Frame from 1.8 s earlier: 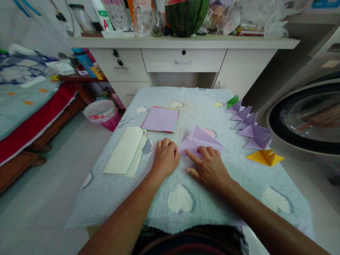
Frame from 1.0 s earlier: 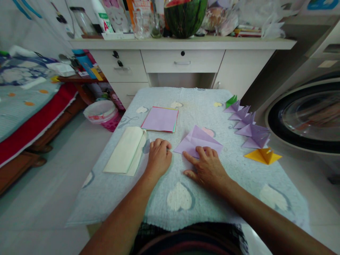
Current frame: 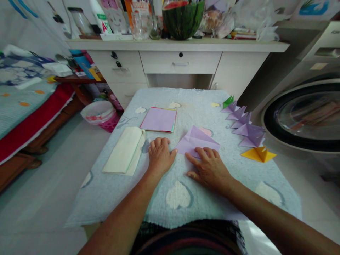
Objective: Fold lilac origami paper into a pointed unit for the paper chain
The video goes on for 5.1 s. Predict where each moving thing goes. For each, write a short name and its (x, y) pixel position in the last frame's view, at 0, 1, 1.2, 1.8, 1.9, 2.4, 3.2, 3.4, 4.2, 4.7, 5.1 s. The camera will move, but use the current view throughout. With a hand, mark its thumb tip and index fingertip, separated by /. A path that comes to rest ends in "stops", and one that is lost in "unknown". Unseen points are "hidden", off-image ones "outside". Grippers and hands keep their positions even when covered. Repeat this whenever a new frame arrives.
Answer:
lilac origami paper: (197, 141) (197, 144) (197, 145) (196, 144) (197, 144) (197, 145) (196, 150) (197, 150) (196, 147) (193, 146) (194, 145)
left hand: (175, 150)/(169, 144) (173, 150)/(169, 144) (174, 149)/(174, 144) (179, 158)/(182, 158) (178, 158)/(181, 158) (171, 154)/(173, 157) (182, 161)/(190, 161) (181, 160)/(188, 161) (182, 162)/(185, 163) (177, 157)/(179, 159) (178, 158)/(179, 158)
right hand: (187, 173)/(186, 154) (215, 179)/(212, 161) (211, 171)/(210, 161) (200, 176)/(200, 159) (206, 178)/(206, 160) (217, 168)/(217, 164) (206, 169)/(201, 157) (211, 166)/(203, 154) (201, 166)/(193, 159) (204, 161)/(201, 164) (204, 157)/(202, 152)

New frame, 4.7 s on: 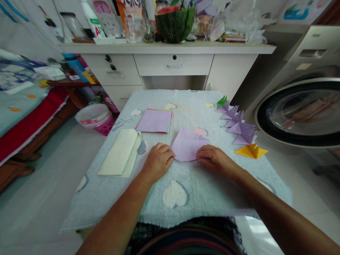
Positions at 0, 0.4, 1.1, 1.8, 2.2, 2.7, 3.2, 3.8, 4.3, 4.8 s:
left hand: (173, 157)/(175, 159) (174, 158)/(175, 158) (178, 158)/(174, 159) (178, 155)/(174, 158) (178, 156)/(174, 159) (178, 156)/(174, 159) (180, 160)/(181, 160) (178, 158)/(179, 160) (179, 157)/(178, 158) (175, 155)/(174, 157)
right hand: (199, 160)/(196, 163) (199, 156)/(198, 151) (200, 153)/(201, 144) (203, 153)/(202, 154) (203, 156)/(200, 157) (203, 155)/(200, 154) (203, 165)/(196, 158) (202, 165)/(191, 156) (201, 154)/(202, 158) (200, 153)/(204, 158)

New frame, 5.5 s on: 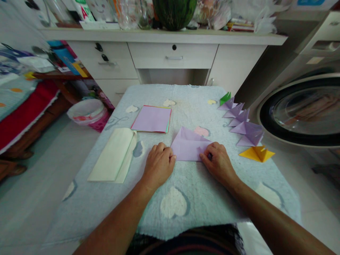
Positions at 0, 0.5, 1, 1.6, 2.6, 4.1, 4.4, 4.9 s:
left hand: (174, 156)/(171, 159) (173, 157)/(171, 159) (173, 156)/(171, 159) (174, 156)/(172, 158) (166, 157)/(167, 158) stops
right hand: (201, 154)/(205, 158) (202, 154)/(204, 157) (202, 154)/(204, 151) (198, 159)/(193, 158) (188, 169)/(175, 158) (192, 171)/(181, 161) (198, 172)/(189, 161) (212, 172)/(201, 161)

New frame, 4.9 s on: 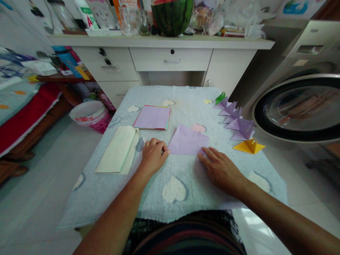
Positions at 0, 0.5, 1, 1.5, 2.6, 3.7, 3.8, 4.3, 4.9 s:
left hand: (168, 151)/(166, 152) (168, 151)/(165, 151) (174, 154)/(172, 147) (175, 156)/(174, 145) (184, 166)/(186, 167) (186, 159)/(187, 158) (186, 157)/(187, 155) (184, 156)/(186, 155) (181, 152)/(175, 155)
right hand: (209, 164)/(198, 155) (216, 165)/(205, 156) (199, 147)/(201, 141) (202, 149)/(198, 149) (205, 158)/(200, 151) (206, 155)/(205, 155) (207, 155)/(206, 152) (207, 154)/(204, 154) (205, 152)/(205, 154)

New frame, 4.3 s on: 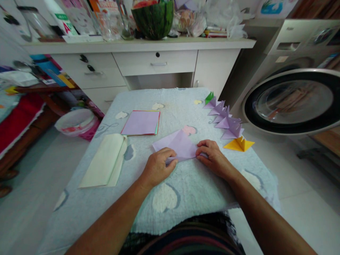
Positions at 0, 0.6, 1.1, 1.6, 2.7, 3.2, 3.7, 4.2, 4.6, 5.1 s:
left hand: (175, 160)/(176, 159) (171, 156)/(166, 160) (169, 152)/(165, 158) (169, 152)/(166, 157) (169, 153)/(165, 157) (167, 153)/(163, 151) (168, 154)/(165, 151) (170, 158)/(171, 159) (176, 162)/(176, 154) (180, 168)/(181, 156)

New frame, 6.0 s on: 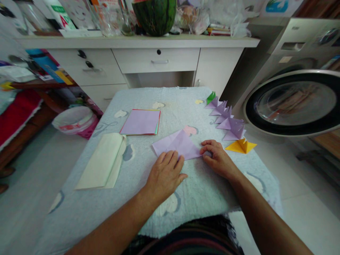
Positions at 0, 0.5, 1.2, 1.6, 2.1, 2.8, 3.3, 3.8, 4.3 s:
right hand: (205, 156)/(200, 156) (199, 155)/(199, 156) (199, 155)/(199, 156) (199, 155)/(199, 156) (199, 154)/(200, 157) (201, 153)/(201, 155) (198, 175)/(186, 163) (194, 179)/(187, 162) (196, 179)/(190, 161)

